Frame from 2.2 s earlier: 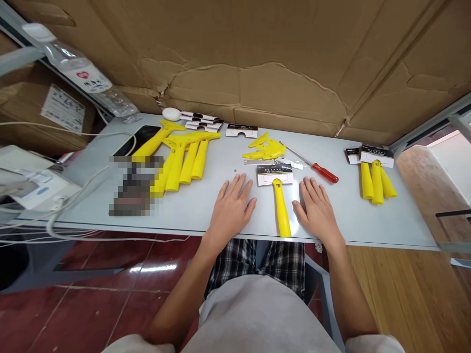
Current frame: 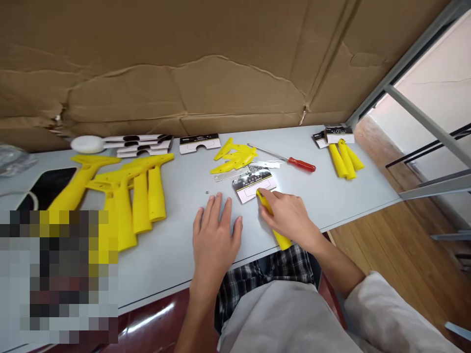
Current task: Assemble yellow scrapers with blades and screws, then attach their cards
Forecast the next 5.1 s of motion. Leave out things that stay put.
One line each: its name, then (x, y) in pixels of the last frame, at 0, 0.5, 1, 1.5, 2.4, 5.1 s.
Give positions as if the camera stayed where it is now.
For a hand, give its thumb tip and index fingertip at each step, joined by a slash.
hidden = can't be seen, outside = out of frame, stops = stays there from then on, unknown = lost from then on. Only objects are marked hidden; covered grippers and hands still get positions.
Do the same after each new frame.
yellow scraper with card attached: (266, 205) (284, 215) (349, 160) (343, 152) stops
yellow scraper handle: (123, 209) (123, 209) (123, 209) (123, 209) (123, 209) (190, 214)
left hand: (238, 218)/(233, 194) (237, 217)/(233, 198) (239, 217)/(232, 199) (239, 217)/(232, 198) (238, 217)/(232, 199) (200, 208)/(185, 189)
right hand: (265, 204)/(261, 193) (283, 215)/(272, 198) (345, 157)/(338, 145) (339, 146)/(338, 141) unknown

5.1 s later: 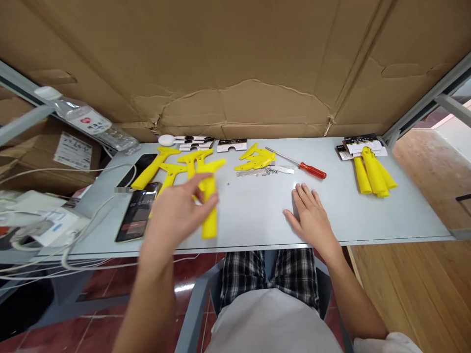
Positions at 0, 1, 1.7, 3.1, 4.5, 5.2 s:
yellow scraper handle: (209, 196) (264, 207) stops
metal scraper blade: hidden (280, 169) (280, 169) (282, 167) (265, 178) (261, 179)
left hand: (216, 192)/(211, 178) (239, 206)/(238, 190) (239, 208)/(241, 194) (240, 207)/(242, 194) (250, 184)/(256, 179) (245, 181)/(251, 176)
right hand: (285, 210)/(290, 191) (286, 210)/(291, 190) (286, 211)/(291, 190) (292, 170)/(289, 169) (276, 175)/(280, 175) (271, 180)/(273, 178)

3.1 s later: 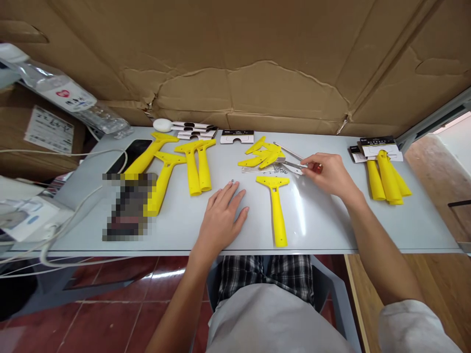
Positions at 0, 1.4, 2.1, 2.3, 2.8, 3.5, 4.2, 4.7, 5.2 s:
metal scraper blade: (294, 166) (276, 177) (271, 177) (271, 179) (271, 183) (272, 184) (272, 183) stops
left hand: (246, 207)/(248, 192) (259, 183)/(264, 177) (253, 178)/(259, 173) (254, 181)/(259, 176) (255, 186)/(260, 182) (260, 194)/(263, 187) (259, 188)/(262, 188) (257, 184)/(260, 186) (242, 178)/(247, 170)
right hand: (305, 169)/(300, 168) (291, 175)/(292, 174) (283, 180)/(283, 177) (283, 179)/(284, 178) (284, 187)/(282, 185) (285, 195)/(280, 188) (285, 190)/(278, 189) (286, 190)/(279, 184) (307, 178)/(298, 167)

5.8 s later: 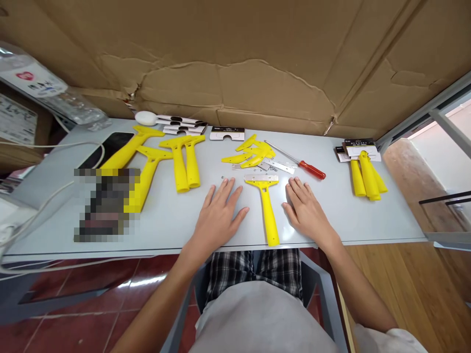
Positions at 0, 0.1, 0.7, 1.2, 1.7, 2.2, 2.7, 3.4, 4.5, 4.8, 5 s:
yellow plastic clamp plate: hidden hidden (252, 163) (252, 163) (251, 161) (278, 165) (266, 167) (259, 173) (261, 172) (261, 168) (244, 159)
left hand: (245, 208)/(242, 189) (245, 208)/(242, 189) (245, 208)/(243, 189) (245, 209)/(243, 190) (245, 208)/(242, 190) (237, 195)/(243, 189) (267, 169)/(266, 157) (254, 172)/(250, 164) (249, 170)/(248, 171) (245, 165)/(245, 166) (233, 161)/(236, 164)
right hand: (284, 205)/(283, 186) (284, 205)/(283, 186) (285, 194)/(280, 184) (266, 159)/(257, 160) (266, 156)/(260, 158) (284, 163)/(278, 157) (262, 172)/(259, 142) (269, 179)/(264, 172) (274, 177)/(269, 169) (275, 178)/(269, 169) (272, 183)/(268, 177)

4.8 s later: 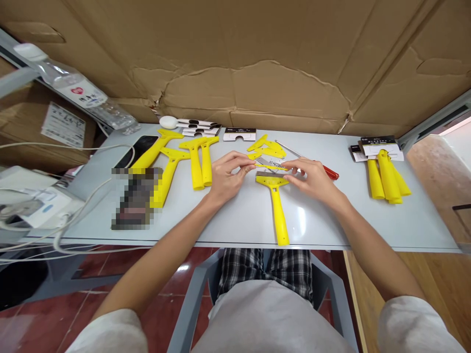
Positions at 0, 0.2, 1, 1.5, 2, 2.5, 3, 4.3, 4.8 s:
metal scraper blade: hidden hidden (274, 164) (274, 164) (274, 164) (274, 164) (271, 164) (271, 173) (270, 179)
yellow plastic clamp plate: (271, 167) (254, 158) (244, 160) stops
left hand: (256, 164)/(255, 165) (244, 160)/(247, 162) (261, 184)/(265, 180) (260, 182)/(262, 180) (256, 180)/(260, 171) (260, 182)/(262, 180) (259, 184)/(263, 182) (258, 177)/(262, 172) (260, 185)/(262, 182)
right hand: (285, 177)/(279, 168) (282, 182)/(278, 176) (283, 183)/(272, 183) (284, 183)/(275, 183) (287, 180)/(279, 174) (287, 180)/(278, 178) (276, 169)/(276, 166) (282, 176)/(283, 172) (283, 182)/(280, 182)

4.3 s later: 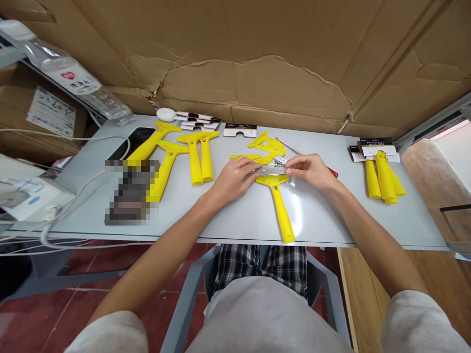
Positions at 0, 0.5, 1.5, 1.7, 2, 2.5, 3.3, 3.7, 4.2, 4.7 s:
yellow plastic clamp plate: (265, 159) (265, 159) (265, 159) (265, 159) (265, 159) (265, 159) (265, 159) (257, 159) (261, 156) (269, 179)
left hand: (258, 174)/(263, 168) (260, 181)/(263, 179) (260, 183)/(263, 182) (260, 183)/(264, 180) (260, 183)/(264, 177) (248, 200)/(251, 184) (250, 203)/(253, 189) (250, 203)/(253, 189) (249, 203)/(253, 191) (258, 181)/(263, 173)
right hand: (283, 173)/(283, 169) (284, 179)/(280, 179) (284, 184)/(280, 183) (285, 185)/(280, 180) (286, 184)/(282, 178) (298, 200)/(294, 182) (298, 197)/(296, 192) (274, 159)/(267, 155) (278, 162)/(275, 160) (281, 182)/(275, 177)

